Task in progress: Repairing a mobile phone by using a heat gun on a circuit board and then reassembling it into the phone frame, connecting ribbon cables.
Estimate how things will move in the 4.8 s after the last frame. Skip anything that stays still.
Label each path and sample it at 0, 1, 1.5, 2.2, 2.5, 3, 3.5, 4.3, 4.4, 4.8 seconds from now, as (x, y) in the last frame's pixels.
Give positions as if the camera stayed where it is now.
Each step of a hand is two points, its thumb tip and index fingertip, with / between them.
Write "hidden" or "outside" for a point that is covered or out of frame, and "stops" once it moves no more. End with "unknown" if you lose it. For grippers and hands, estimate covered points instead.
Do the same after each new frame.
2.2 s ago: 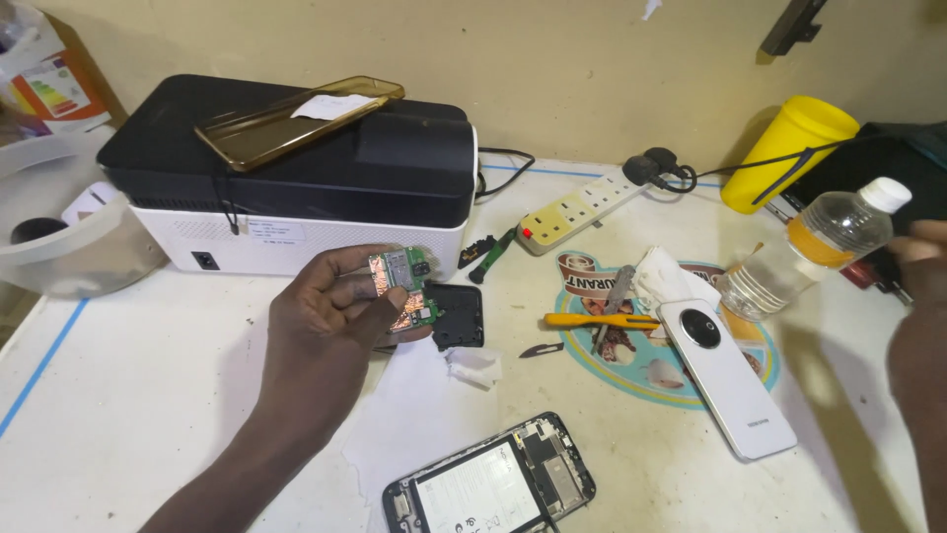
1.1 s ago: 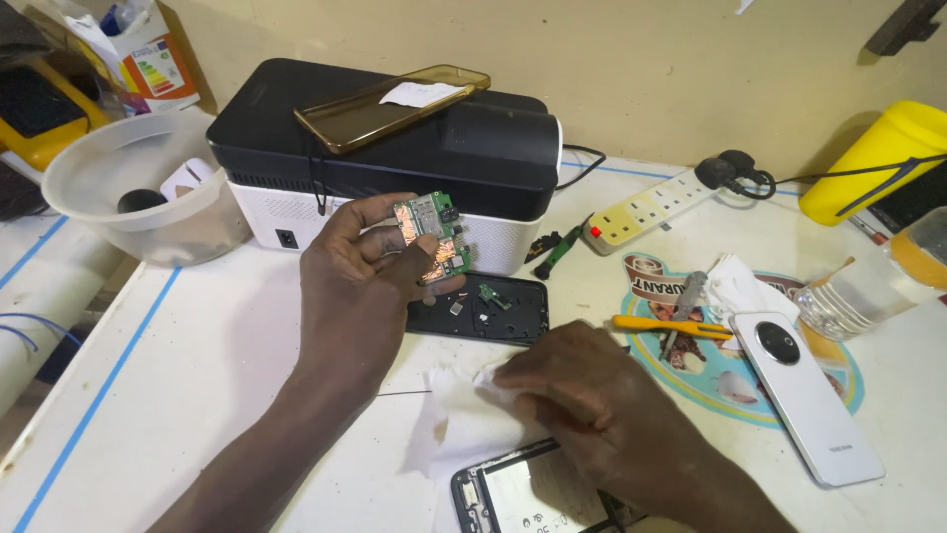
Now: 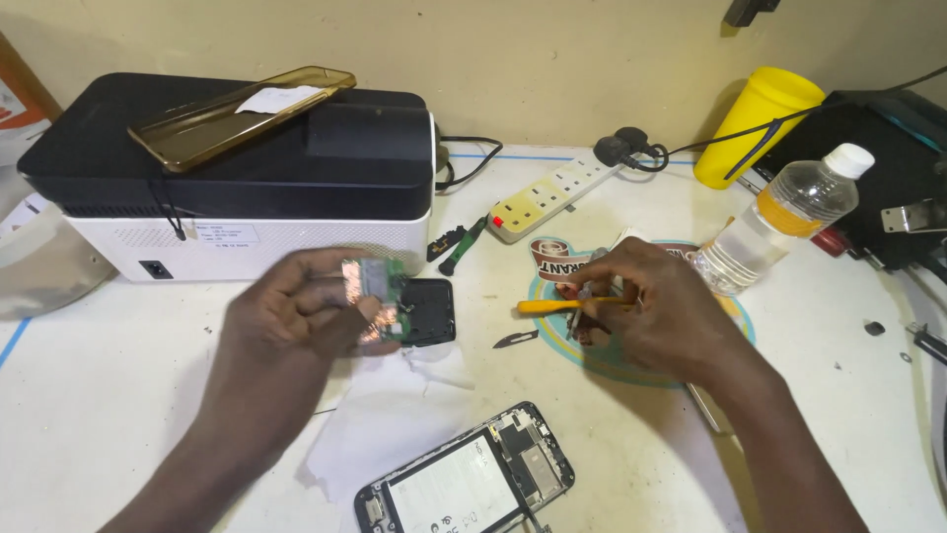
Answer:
green circuit board with copper foil: (376, 299) (307, 256) (317, 259) (343, 270) (393, 303) (438, 340) (462, 347) (465, 352) (460, 349) (459, 346)
large white tissue sheet: (388, 415) (388, 415) (375, 445) (391, 409) stops
orange toothbrush: (565, 306) (571, 284) stops
left hand: (377, 310)/(373, 267) (310, 258)/(287, 225) (318, 263)/(299, 225) (342, 273)/(327, 237) (392, 307)/(387, 265) (442, 347)/(440, 299) (468, 383)/(461, 298) (469, 384)/(457, 306) stops
right hand: (592, 306)/(564, 283) (506, 314)/(512, 288) (443, 437)/(432, 437) (529, 324)/(518, 318) (527, 331)/(517, 323) (541, 322)/(532, 313) (505, 349)/(494, 356) (499, 383)/(497, 372) (501, 398)/(492, 370) (496, 392)/(492, 369)

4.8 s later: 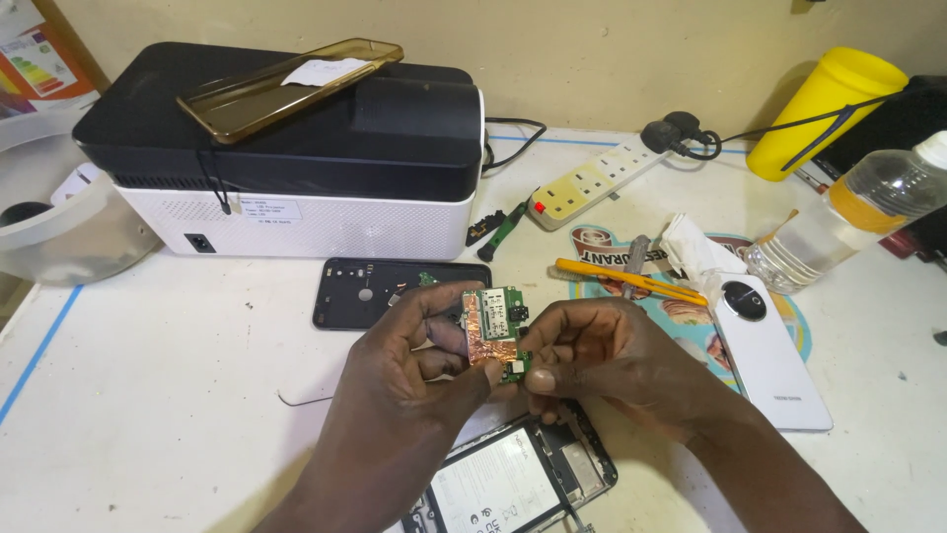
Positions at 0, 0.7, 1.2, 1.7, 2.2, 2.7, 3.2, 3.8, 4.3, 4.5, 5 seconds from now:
green circuit board with copper foil: (496, 333) (565, 339) (572, 341) (575, 341) (573, 344) (574, 342) (572, 344) (571, 340) (569, 303) (531, 334) (498, 348)
large white tissue sheet: (426, 393) (426, 393) (476, 405) (426, 351) (205, 374) (214, 392) (224, 412) stops
left hand: (502, 369)/(488, 290) (426, 351)/(422, 298) (466, 404)/(471, 391) (422, 342)/(384, 343) (247, 270)/(263, 271) (354, 320)/(399, 301) (344, 304)/(376, 272) (376, 337)/(417, 320) (442, 312)/(452, 265) (514, 359)/(517, 336) (488, 351)/(491, 336)
right hand: (533, 382)/(528, 359) (599, 359)/(605, 359) (600, 351)/(612, 355) (613, 352)/(613, 361) (594, 351)/(611, 359) (594, 348)/(613, 355) (597, 347)/(613, 355) (593, 347)/(609, 352) (606, 310)/(602, 291) (574, 335)/(570, 319) (614, 315)/(603, 307)

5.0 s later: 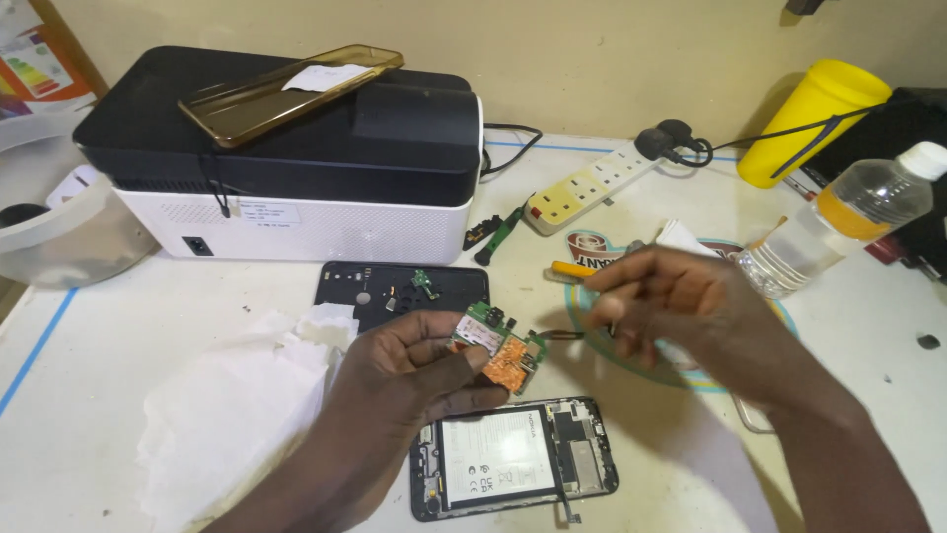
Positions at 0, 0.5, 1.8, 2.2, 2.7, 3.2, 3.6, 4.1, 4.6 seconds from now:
green circuit board with copper foil: (499, 348) (468, 331) (433, 312) (433, 310) (434, 309) (432, 307) (429, 306) (428, 300) (458, 320)
white smartphone: (752, 412) (752, 412) (785, 341) (824, 319) (697, 264) (733, 241) (745, 254) (705, 283) (719, 293)
orange toothbrush: (580, 272) (603, 275) (577, 264) stops
small crumpled white tissue: (682, 240) (682, 240) (682, 240) (682, 240) (673, 258) (711, 252) (718, 258) hidden hidden
left hand: (489, 350)/(491, 336) (471, 345)/(461, 315) (438, 326)/(429, 299) (435, 325)/(426, 297) (442, 323)/(432, 295) (437, 322)/(427, 291) (433, 318)/(424, 289) (434, 312)/(427, 281) (461, 337)/(453, 301)
right hand: (612, 315)/(601, 308) (667, 311)/(658, 302) (740, 313)/(724, 272) (816, 279)/(805, 243) (703, 254)/(686, 217) (749, 259)/(699, 211) (747, 276)/(759, 207) (675, 300)/(696, 266) (624, 319)/(610, 299)

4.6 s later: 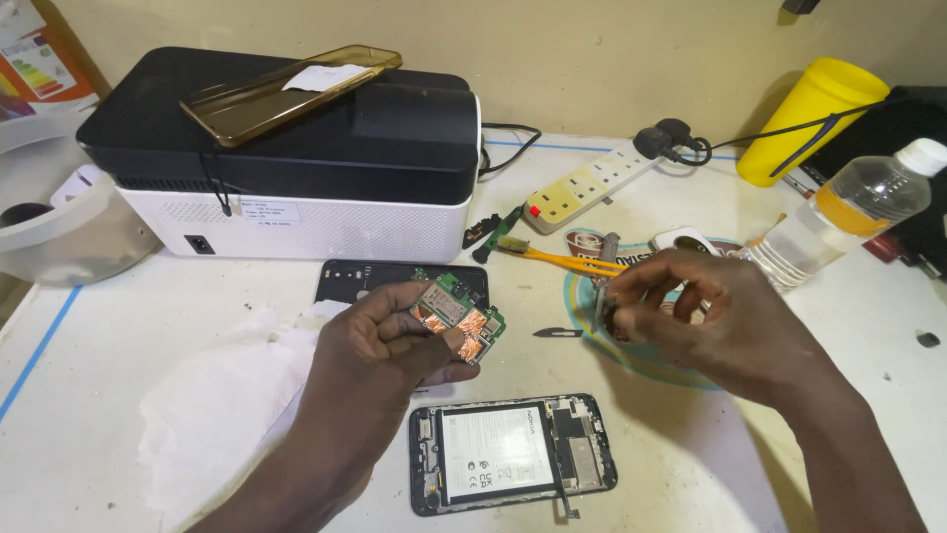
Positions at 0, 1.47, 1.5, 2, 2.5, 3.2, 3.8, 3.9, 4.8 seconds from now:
green circuit board with copper foil: (457, 318) (430, 288) (433, 291) (482, 337) (519, 393) (526, 406) stops
open phone frame with battery: (512, 455) (481, 470) (482, 469) (489, 472) stops
left hand: (461, 335)/(453, 299) (437, 302)/(424, 261) (440, 304)/(426, 262) (485, 354)/(472, 312) (507, 410)/(521, 370) (522, 390)/(526, 384) (532, 412)/(529, 379) stops
right hand: (624, 317)/(610, 298) outside/(468, 419) outside/(467, 418) (535, 359)/(537, 324) (506, 376)/(503, 354) (520, 365)/(521, 362) (516, 372)/(515, 363) (517, 371)/(513, 362) (520, 367)/(515, 356)

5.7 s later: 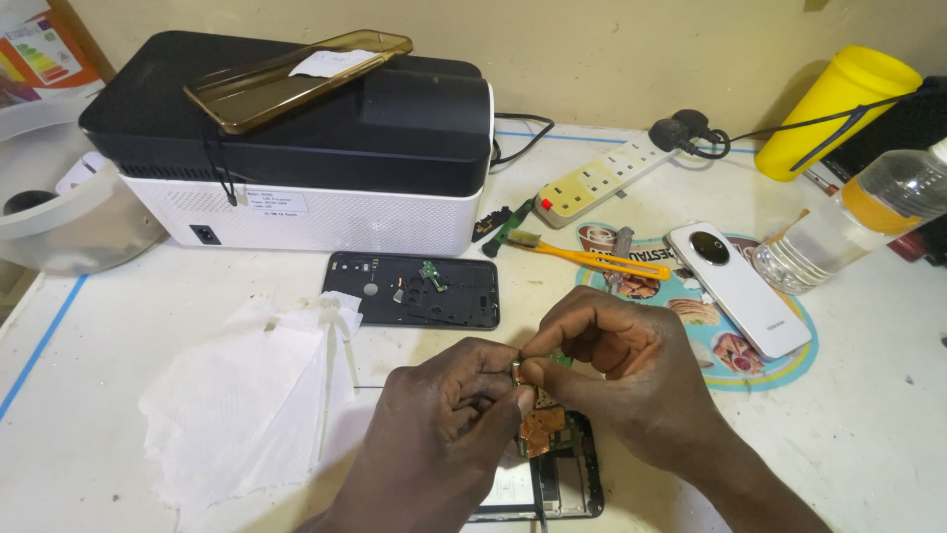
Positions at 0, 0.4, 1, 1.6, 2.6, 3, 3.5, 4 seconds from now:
green circuit board with copper foil: (542, 406) (538, 406) (543, 409) (505, 346) (510, 341) (497, 338) (490, 331) (489, 336)
left hand: (523, 394)/(536, 382) (519, 389)/(532, 383) (518, 397)/(529, 386) (488, 346)/(493, 339) (504, 354)/(505, 299) (498, 349)/(487, 287) stops
right hand: (525, 370)/(531, 357) (520, 364)/(523, 352) (518, 367)/(523, 355) (497, 391)/(501, 305) (507, 381)/(508, 316) (509, 379)/(497, 302) (493, 373)/(528, 373) (503, 354)/(511, 372)

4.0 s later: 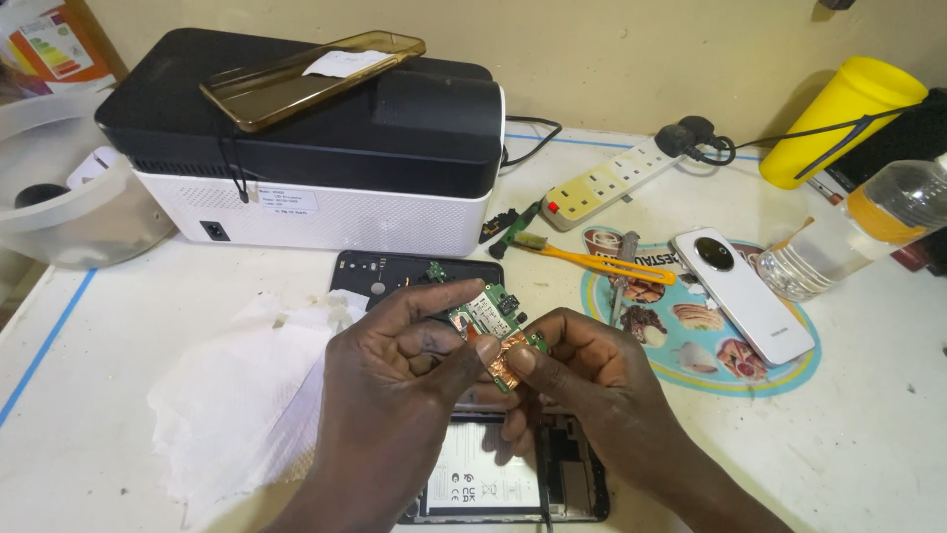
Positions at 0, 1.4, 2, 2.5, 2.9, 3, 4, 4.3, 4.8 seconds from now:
green circuit board with copper foil: (497, 336) (503, 347) (540, 398) (543, 403) (540, 398) (542, 401) (543, 381) (548, 364) (550, 364)
left hand: (501, 344)/(491, 286) (509, 351)/(500, 292) (517, 405)/(516, 312) (521, 421)/(537, 314) (532, 410)/(525, 301) (530, 405)/(518, 303) (548, 421)/(539, 325) (543, 397)/(542, 381) (536, 395)/(550, 377)
right hand: (511, 354)/(518, 373) (532, 344)/(530, 329) (520, 372)/(516, 353) (524, 363)/(527, 364) (536, 355)/(528, 354) (554, 342)/(525, 347) (537, 344)/(536, 341) (552, 323)/(551, 318) (556, 321)/(554, 315)

